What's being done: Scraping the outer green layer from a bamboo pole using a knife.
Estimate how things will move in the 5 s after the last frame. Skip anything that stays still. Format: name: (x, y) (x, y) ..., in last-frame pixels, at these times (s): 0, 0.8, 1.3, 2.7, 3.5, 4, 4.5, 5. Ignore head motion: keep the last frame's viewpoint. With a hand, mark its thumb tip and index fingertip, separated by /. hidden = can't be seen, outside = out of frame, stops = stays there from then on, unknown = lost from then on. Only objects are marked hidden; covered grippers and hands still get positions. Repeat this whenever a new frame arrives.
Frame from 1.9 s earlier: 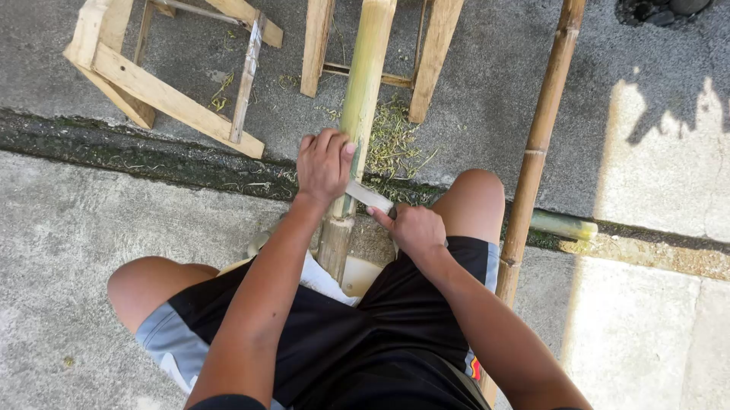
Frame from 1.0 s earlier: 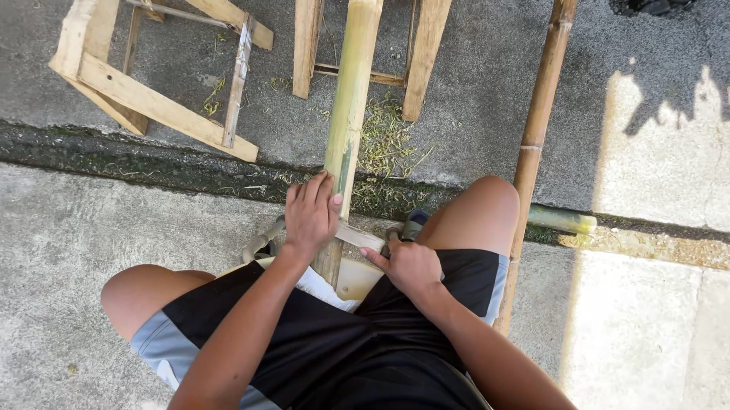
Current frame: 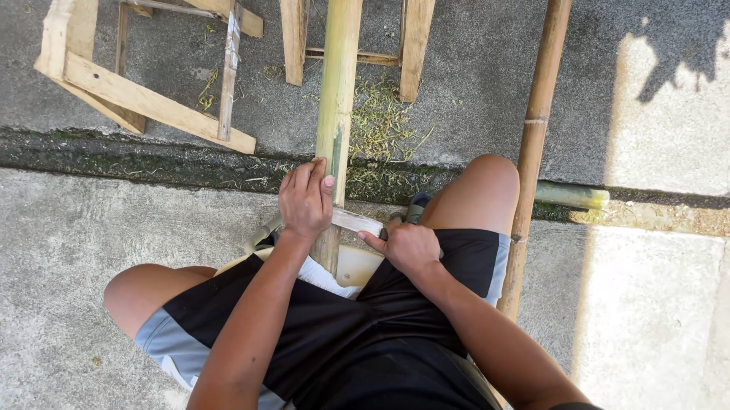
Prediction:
steel knife with dark handle: (356, 222) (357, 209) (358, 186) (361, 226) (359, 220) (364, 162) (355, 186) (361, 230)
left hand: (329, 177)/(322, 159) (330, 162)/(329, 158) (331, 133)/(325, 117) (333, 181)/(321, 159) (330, 166)/(323, 155) (340, 109)/(332, 96) (335, 132)/(326, 116) (336, 183)/(320, 160)
right hand: (361, 239)/(397, 243) (361, 220)/(396, 226) (363, 201)/(397, 212) (365, 243)/(399, 248) (364, 231)/(395, 235) (366, 184)/(399, 193) (363, 205)/(392, 218) (366, 244)/(398, 249)

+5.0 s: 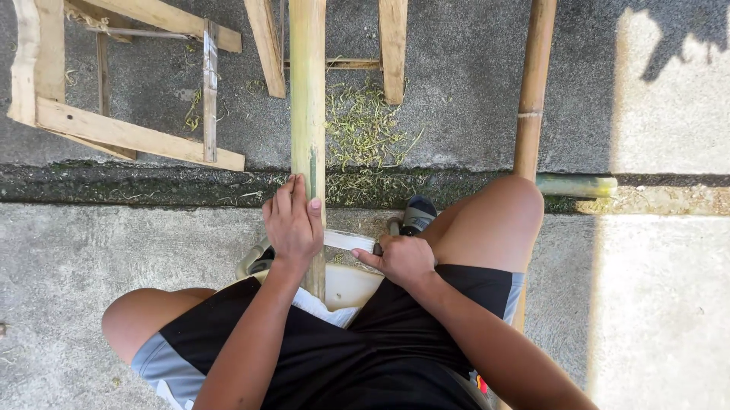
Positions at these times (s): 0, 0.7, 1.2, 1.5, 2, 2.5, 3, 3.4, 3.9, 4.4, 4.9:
steel knife with dark handle: (348, 241) (349, 233) (348, 227) (344, 179) (337, 176) (347, 239) (338, 170) (341, 213) (344, 237) (343, 180) (337, 199)
left hand: (315, 198)/(298, 174) (317, 189)/(301, 166) (314, 182)/(300, 161) (315, 129)/(302, 107) (307, 115)/(296, 92) (317, 190)/(304, 167) (311, 102)/(297, 82) (310, 163)/(299, 142) (313, 193)/(298, 171) (318, 126)/(305, 112) (309, 142)/(296, 122)
right hand: (355, 254)/(391, 255) (355, 247)/(390, 244) (354, 243)/(389, 241) (348, 203)/(381, 211) (343, 191)/(377, 202) (353, 251)/(387, 253) (342, 181)/(374, 192) (346, 228)/(381, 236) (349, 253)/(384, 255) (343, 196)/(375, 204) (342, 212)/(374, 223)

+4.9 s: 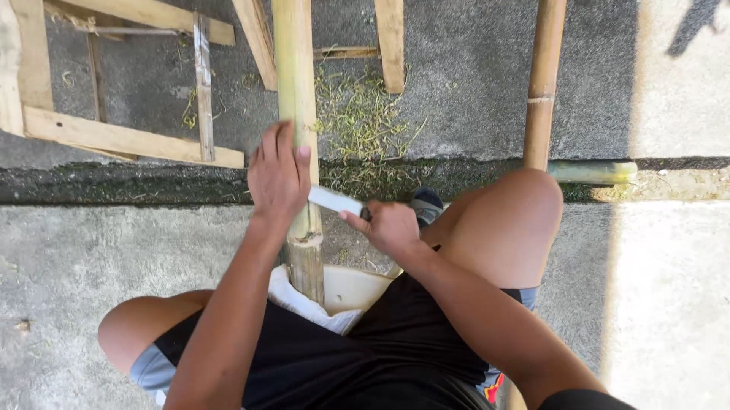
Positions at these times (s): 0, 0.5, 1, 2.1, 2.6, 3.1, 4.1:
steel knife with dark handle: (335, 202) (345, 237) (344, 192) (341, 227) (330, 181) (328, 196) (322, 144)
left hand: (301, 145)/(288, 123) (311, 192)/(293, 166) (312, 132)/(292, 110) (296, 180)/(289, 161) (285, 120)/(285, 118) (256, 143)/(241, 131) (274, 73)/(281, 121)
right hand: (341, 215)/(376, 223) (352, 253)/(387, 253) (346, 207)/(378, 211) (352, 242)/(385, 244) (337, 199)/(369, 207) (340, 214)/(371, 225) (330, 160)/(360, 175)

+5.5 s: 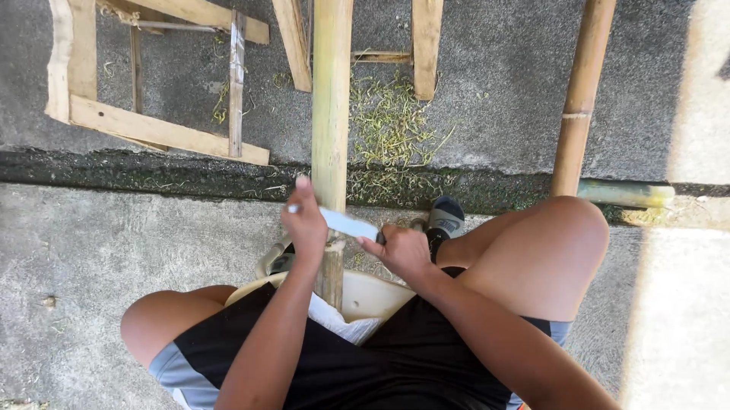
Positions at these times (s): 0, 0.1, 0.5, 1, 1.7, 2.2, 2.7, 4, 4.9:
steel knife with dark handle: (347, 225) (349, 198) (344, 218) (345, 170) (348, 227) (349, 211) (354, 144) (348, 248) (350, 136)
left hand: (303, 180)/(319, 203) (307, 147)/(317, 178) (294, 173)/(315, 194) (294, 112)/(309, 151) (301, 184)/(322, 209) (300, 167)/(319, 193) (307, 103)/(323, 133) (296, 210)/(324, 234) (349, 283)/(314, 255)
right hand: (358, 244)/(389, 249) (355, 213)/(383, 222) (356, 235)/(389, 241) (355, 190)/(391, 199) (363, 244)/(395, 244) (362, 227)/(395, 228) (359, 165)/(397, 176) (363, 262)/(401, 266) (366, 161)/(396, 171)

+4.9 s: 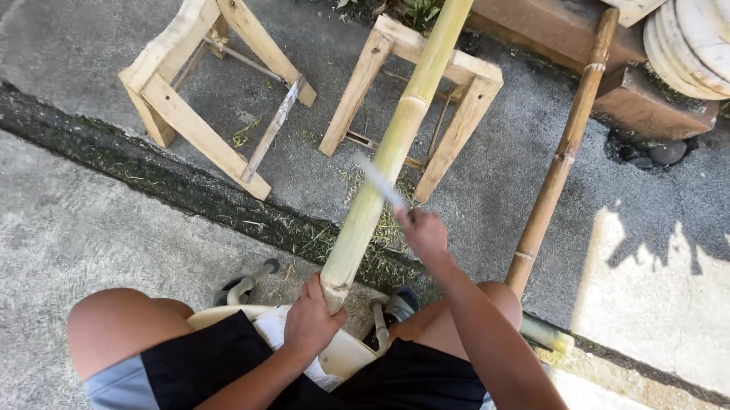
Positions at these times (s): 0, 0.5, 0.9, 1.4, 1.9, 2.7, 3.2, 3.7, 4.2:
steel knife with dark handle: (386, 188) (338, 258) (332, 273) (335, 266) (348, 264) (384, 237) (351, 267) (373, 255) (379, 264)
left hand: (342, 307)/(316, 270) (343, 297)/(318, 260) (346, 295)/(330, 267) (351, 291)/(337, 262) (352, 289)/(328, 260) (351, 288)/(327, 252) (355, 279)/(333, 249) (356, 283)/(337, 256) (363, 284)/(325, 251)
right hand: (393, 211)/(406, 229) (354, 276)/(376, 279) (347, 286)/(375, 283) (349, 282)/(377, 282) (359, 280)/(384, 281) (389, 252)/(401, 256) (359, 278)/(383, 274) (375, 255)/(392, 258) (394, 296)/(414, 308)

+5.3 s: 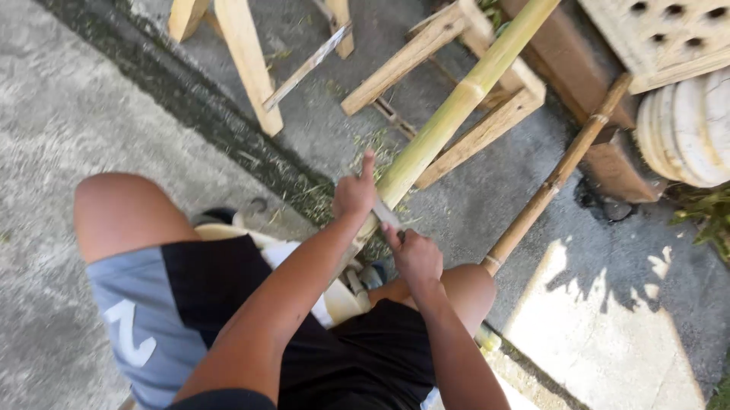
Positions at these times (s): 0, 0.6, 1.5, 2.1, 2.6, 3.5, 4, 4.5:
steel knife with dark handle: (384, 213) (361, 246) (359, 247) (361, 249) (360, 245) (359, 254) (365, 235) (355, 251)
left hand: (367, 159)/(367, 198) (358, 199)/(351, 219) (349, 197)/(347, 220) (358, 202)/(351, 226) (358, 197)/(349, 224) (359, 212)/(349, 228) (382, 194)/(361, 220) (352, 208)/(348, 221)
right hand: (384, 227)/(405, 246) (361, 263)/(384, 282) (360, 260)/(382, 274) (365, 264)/(383, 279) (357, 261)/(376, 270) (361, 269)/(381, 284) (358, 253)/(372, 268) (355, 262)/(372, 277)

